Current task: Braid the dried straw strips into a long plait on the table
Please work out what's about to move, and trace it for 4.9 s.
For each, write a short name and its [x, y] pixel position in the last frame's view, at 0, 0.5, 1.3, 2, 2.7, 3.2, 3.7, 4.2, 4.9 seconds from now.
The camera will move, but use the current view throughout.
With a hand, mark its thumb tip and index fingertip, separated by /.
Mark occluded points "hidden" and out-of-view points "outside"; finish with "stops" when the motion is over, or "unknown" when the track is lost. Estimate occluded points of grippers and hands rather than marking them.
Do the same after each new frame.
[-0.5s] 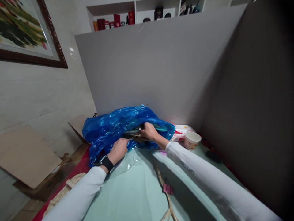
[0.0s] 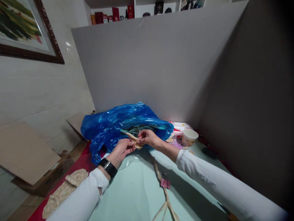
wide dried straw husk: [134, 140] [132, 143] [136, 142] [140, 144] [143, 153] [146, 150] [139, 134] [232, 185] [222, 183]
thin dried straw strip: hidden hidden hidden hidden hidden [175, 165] [247, 162] hidden hidden
right hand: [138, 142]/[139, 137] [140, 140]/[139, 140] [145, 150]/[146, 150] [149, 161]/[152, 167] [159, 188]/[161, 184] [188, 178]/[191, 179] outside outside [207, 199]/[211, 213]

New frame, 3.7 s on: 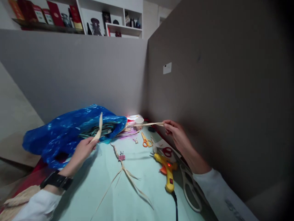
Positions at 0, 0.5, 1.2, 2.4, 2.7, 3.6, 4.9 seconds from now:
wide dried straw husk: [99, 133] [156, 142] [153, 143] stops
thin dried straw strip: [147, 124] hidden hidden hidden [130, 185] [134, 188] hidden
left hand: [100, 141]/[97, 144] [155, 129]/[154, 129] [130, 148]/[130, 149] [118, 169]/[118, 169] [119, 172]/[119, 172] [120, 165]/[118, 171] [120, 170]/[119, 171]
right hand: [165, 126]/[165, 126] [167, 124]/[165, 129] [130, 148]/[133, 153] [127, 162]/[128, 165] [121, 171]/[124, 173] [124, 171]/[127, 173] [126, 163]/[124, 166]

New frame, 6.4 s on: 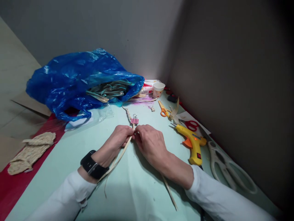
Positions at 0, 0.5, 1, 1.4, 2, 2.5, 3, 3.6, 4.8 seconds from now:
left hand: [136, 134]/[130, 137] [137, 136]/[131, 136] [136, 137]/[135, 139] [138, 133]/[138, 138] [136, 134]/[138, 138] [132, 133]/[132, 140] [137, 136]/[139, 142] [144, 150]/[142, 150] [141, 133]/[138, 136]

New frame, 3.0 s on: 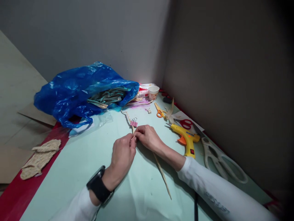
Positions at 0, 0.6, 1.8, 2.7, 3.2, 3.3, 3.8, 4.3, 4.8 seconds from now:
left hand: [134, 138]/[137, 143] [140, 150]/[139, 150] [137, 134]/[134, 137] [135, 138]/[132, 140] [137, 136]/[134, 139] [137, 136]/[135, 138] [137, 133]/[134, 138] [134, 134]/[133, 136] [131, 136]/[133, 139]
right hand: [137, 134]/[135, 138] [136, 135]/[135, 138] [135, 134]/[137, 132] [136, 143]/[133, 139] [136, 136]/[137, 136] [135, 135]/[138, 132] [132, 134]/[134, 139] [133, 135]/[135, 140] [135, 137]/[135, 140]

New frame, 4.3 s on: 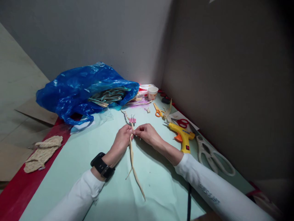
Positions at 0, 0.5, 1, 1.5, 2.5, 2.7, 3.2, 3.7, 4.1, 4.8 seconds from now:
left hand: [134, 131]/[133, 133] [131, 134]/[133, 136] [135, 138]/[136, 142] [139, 138]/[136, 147] [138, 133]/[134, 137] [137, 133]/[133, 137] [137, 134]/[135, 137] [138, 135]/[136, 134] [136, 135]/[135, 133] [139, 145]/[140, 146]
right hand: [133, 132]/[135, 137] [135, 134]/[135, 137] [135, 133]/[135, 135] [137, 132]/[137, 134] [141, 135]/[139, 138] [141, 134]/[140, 138] [136, 145]/[132, 144] [135, 133]/[136, 139] [138, 134]/[136, 140] [136, 134]/[134, 137]

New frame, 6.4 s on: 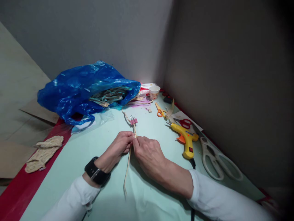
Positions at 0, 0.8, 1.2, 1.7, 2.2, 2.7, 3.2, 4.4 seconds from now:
left hand: [138, 141]/[134, 142] [136, 141]/[135, 147] [134, 140]/[134, 149] [138, 141]/[139, 147] [140, 137]/[136, 142] [138, 140]/[133, 146] [138, 140]/[135, 146] [136, 146]/[138, 150]
right hand: [138, 148]/[135, 145] [136, 136]/[142, 143] [139, 138]/[145, 144] [139, 137]/[140, 143] [142, 140]/[141, 145] [141, 142]/[141, 146] unknown

